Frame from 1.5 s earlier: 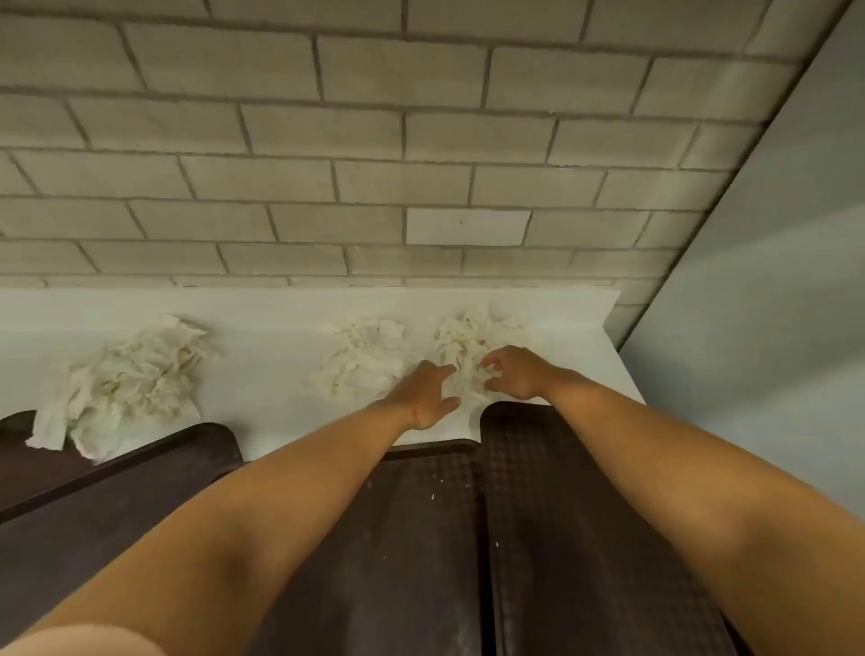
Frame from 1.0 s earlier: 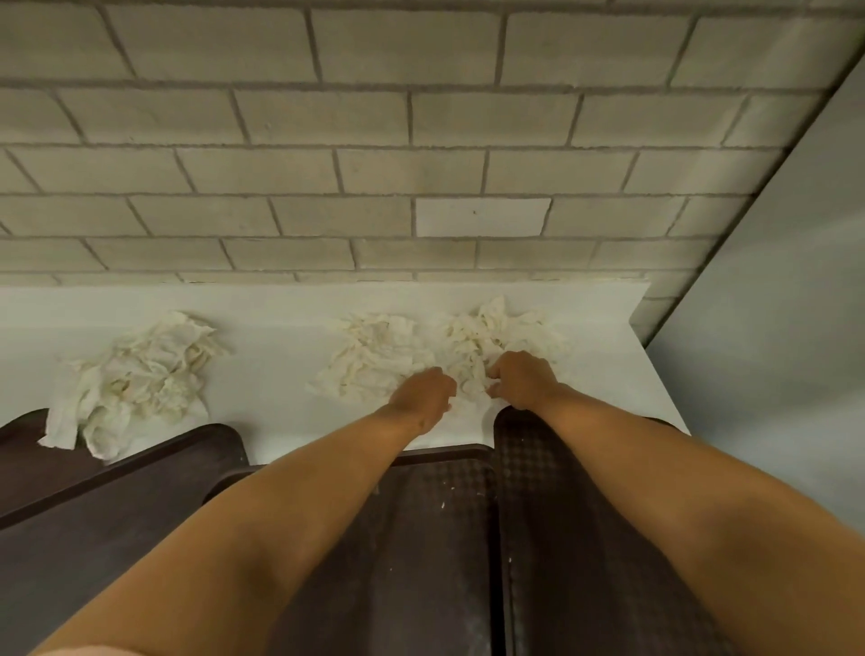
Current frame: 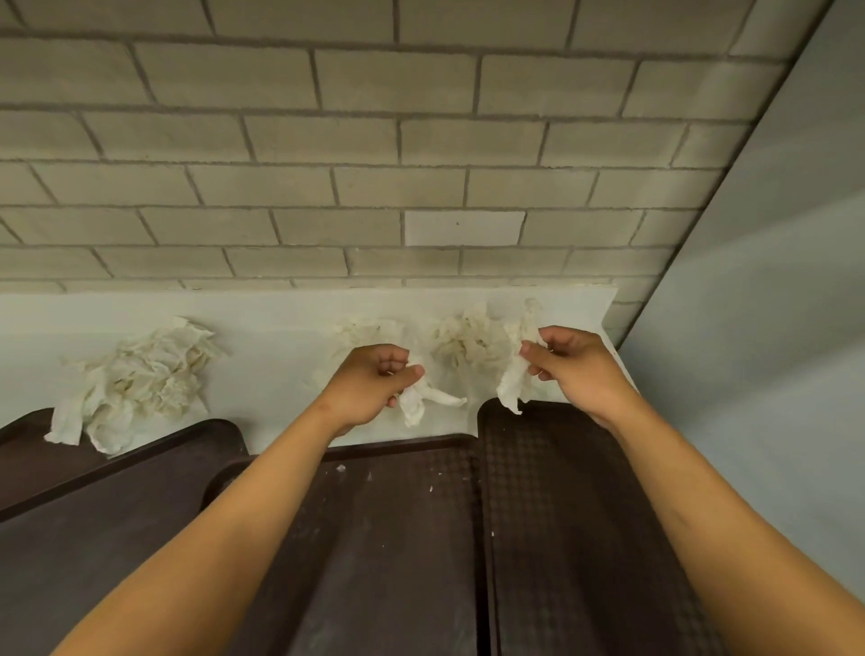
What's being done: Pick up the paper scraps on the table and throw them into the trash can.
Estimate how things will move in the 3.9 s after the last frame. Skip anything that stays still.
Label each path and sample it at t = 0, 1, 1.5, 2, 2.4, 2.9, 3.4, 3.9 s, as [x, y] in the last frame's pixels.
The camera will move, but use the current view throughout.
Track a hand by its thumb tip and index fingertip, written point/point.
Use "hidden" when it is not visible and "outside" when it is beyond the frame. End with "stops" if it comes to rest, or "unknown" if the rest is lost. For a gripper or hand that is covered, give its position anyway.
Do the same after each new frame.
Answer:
crumpled white paper scrap: [420, 394] [494, 569] outside outside outside outside outside outside
long white paper scrap: [516, 368] [585, 556] outside outside outside outside outside outside
left hand: [420, 368]/[413, 358] [475, 536]/[483, 531] outside outside outside outside outside outside
right hand: [523, 346]/[522, 355] [591, 555]/[578, 552] outside outside outside outside outside outside

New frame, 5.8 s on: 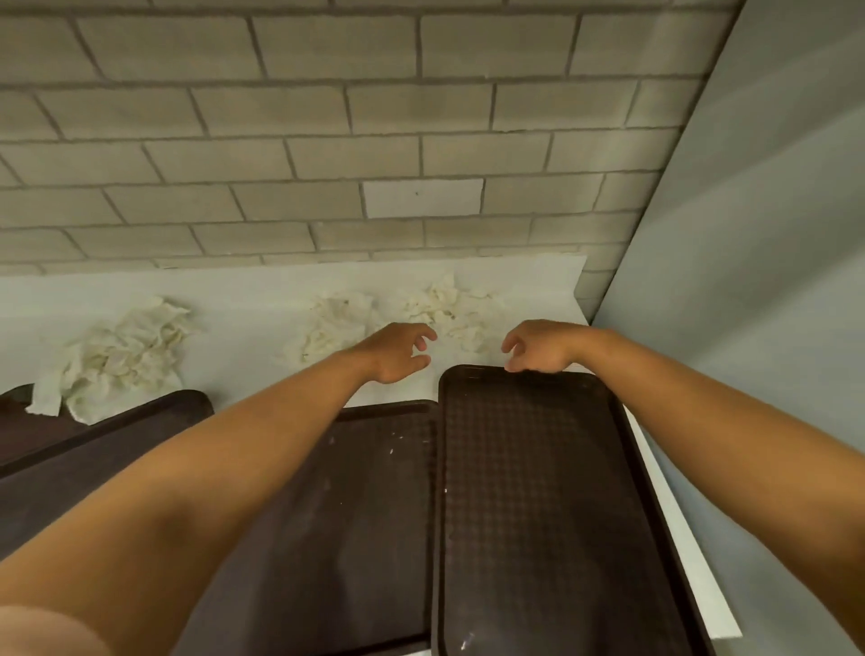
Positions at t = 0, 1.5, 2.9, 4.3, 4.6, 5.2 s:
small white paper scrap: hidden [425, 329] [471, 560] outside outside outside
ragged white paper scrap: hidden [488, 320] [543, 548] outside outside outside
left hand: [429, 358]/[433, 339] [425, 333]/[421, 332] [471, 553]/[469, 540] outside outside outside
right hand: [502, 365]/[502, 350] [491, 319]/[509, 326] [552, 566]/[562, 572] outside outside outside

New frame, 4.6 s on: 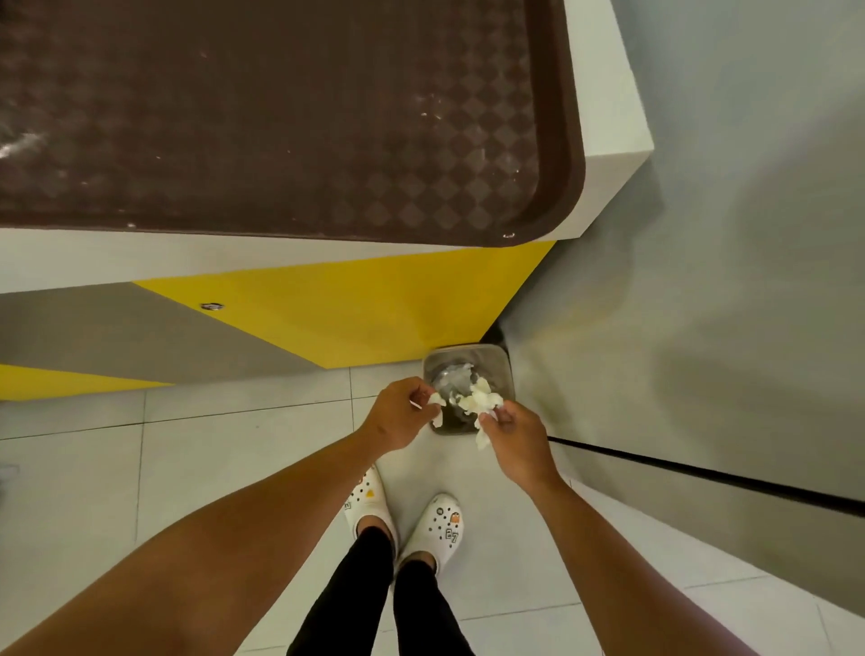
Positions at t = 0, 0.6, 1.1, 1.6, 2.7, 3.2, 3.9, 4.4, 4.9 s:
small white paper scrap: [437, 407] [443, 390] hidden hidden hidden hidden hidden hidden hidden
ragged white paper scrap: [482, 403] [482, 373] hidden hidden hidden hidden hidden hidden hidden
left hand: [438, 408]/[430, 404] [444, 410]/[440, 391] [397, 446]/[405, 400] outside outside outside outside outside outside
right hand: [484, 417]/[486, 424] [488, 405]/[485, 393] [479, 456]/[476, 411] [261, 270]/[269, 183] outside outside outside outside outside

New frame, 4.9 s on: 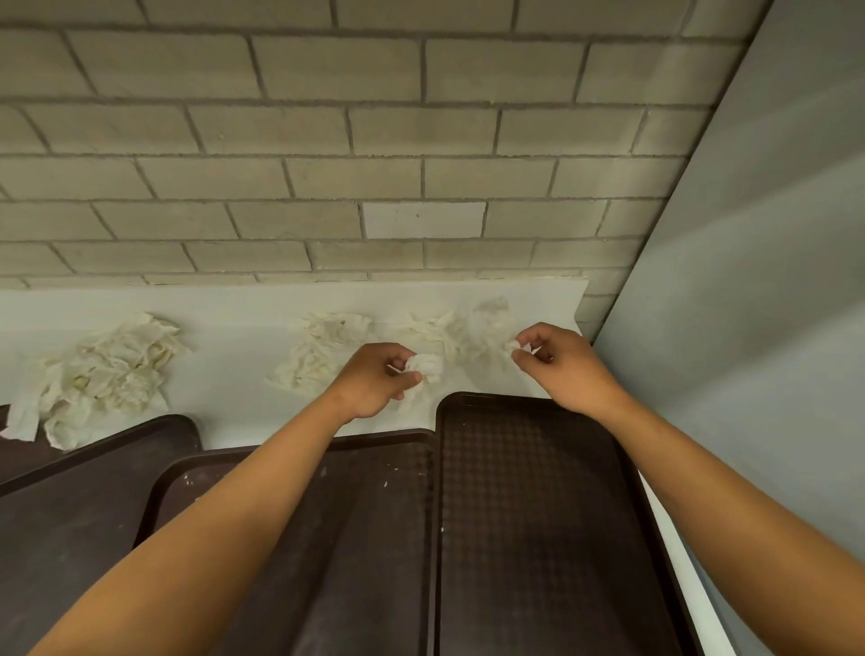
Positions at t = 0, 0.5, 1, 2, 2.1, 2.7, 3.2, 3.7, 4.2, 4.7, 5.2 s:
wadded white paper scrap: [422, 371] [417, 426] [440, 497] outside outside outside outside outside hidden hidden hidden
wide white paper scrap: [495, 338] [511, 420] [508, 499] outside outside outside outside outside hidden hidden hidden
left hand: [419, 374]/[421, 371] [413, 434]/[416, 422] [431, 511]/[437, 493] outside outside outside outside outside outside outside outside/[456, 651]
right hand: [513, 349]/[513, 346] [520, 452]/[515, 417] [521, 530]/[512, 514] outside outside outside outside outside outside outside outside/[535, 638]

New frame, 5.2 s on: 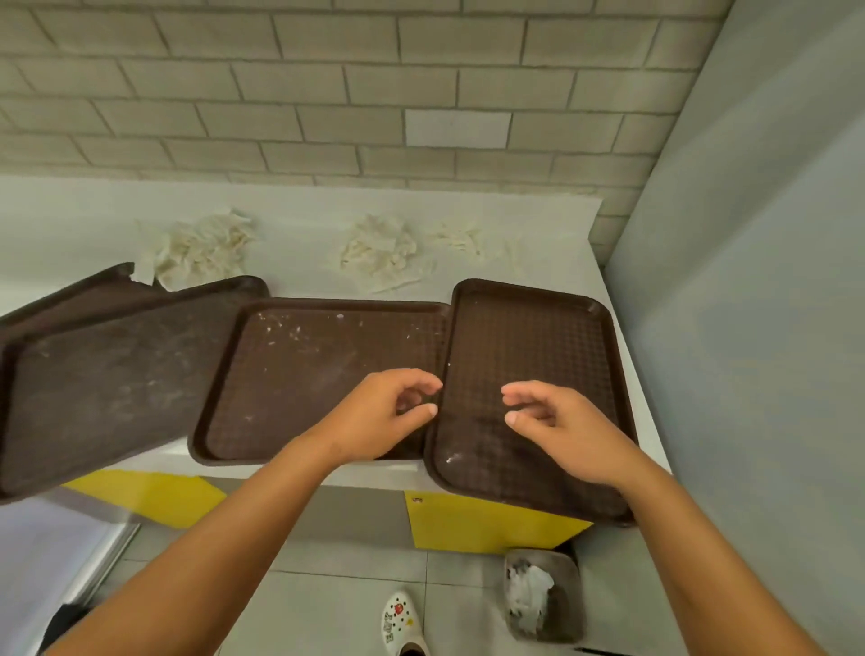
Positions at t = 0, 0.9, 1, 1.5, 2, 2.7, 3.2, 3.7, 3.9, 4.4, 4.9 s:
twisted white paper strip: hidden hidden hidden hidden hidden hidden [423, 248] [416, 250] [422, 245] [413, 229] [420, 302]
forked white paper scrap: hidden hidden hidden hidden hidden hidden [449, 254] [453, 254] [460, 248] [476, 264] [493, 345]
left hand: [434, 410]/[444, 389] [459, 256]/[463, 235] [465, 255]/[468, 234] [478, 264]/[491, 247] [460, 259]/[466, 259] [442, 265]/[446, 263] [417, 272]/[414, 256] [414, 269]/[411, 264] [422, 251]/[421, 251] [410, 236]/[409, 232] [408, 326]/[410, 320]
right hand: [510, 416]/[500, 388] [511, 262]/[507, 247] [515, 257]/[511, 242] [518, 263]/[511, 233] [511, 264]/[502, 251] [499, 261]/[492, 253] [448, 254]/[446, 251] [471, 266]/[465, 262] [472, 248]/[467, 243] [479, 263]/[473, 252] [494, 352]/[489, 337]

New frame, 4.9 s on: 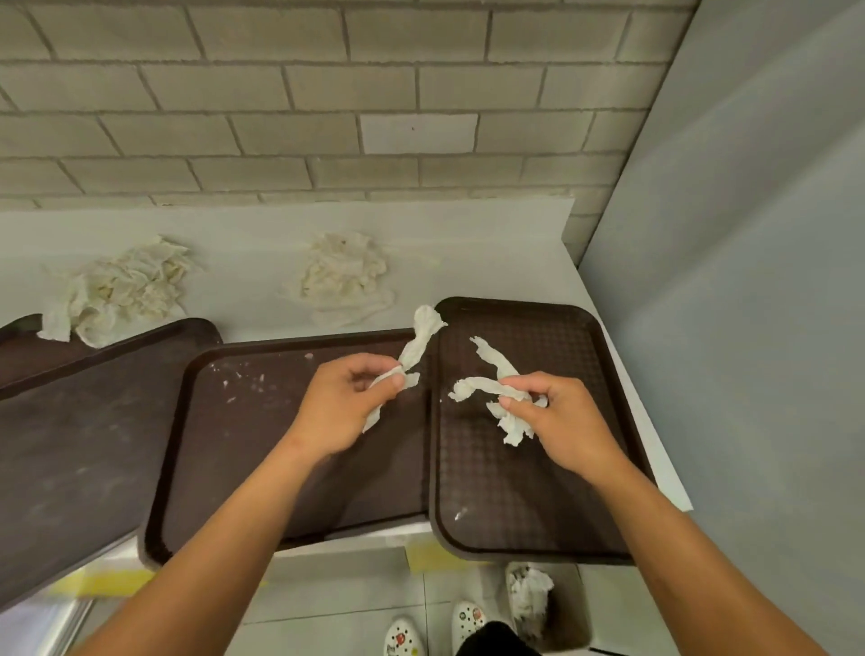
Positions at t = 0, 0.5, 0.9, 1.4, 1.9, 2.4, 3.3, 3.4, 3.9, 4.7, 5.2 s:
twisted white paper strip: [412, 352] [492, 461] [617, 627] outside [537, 627] [535, 621] hidden hidden hidden hidden hidden
forked white paper scrap: [500, 392] [602, 500] [727, 655] outside [576, 629] [558, 603] hidden hidden hidden hidden hidden
left hand: [402, 381]/[403, 374] [479, 500]/[481, 490] outside outside outside [532, 652]/[528, 647] [543, 627]/[535, 601] [545, 632]/[536, 607] outside/[548, 651] [362, 513]/[361, 469] [337, 363]/[337, 335]
right hand: [503, 400]/[495, 383] [604, 509]/[604, 490] outside/[734, 652] outside [585, 642]/[578, 632] [569, 610]/[571, 593] [592, 621]/[585, 604] [593, 630]/[583, 609] outside [476, 483]/[457, 446] [444, 357]/[430, 332]

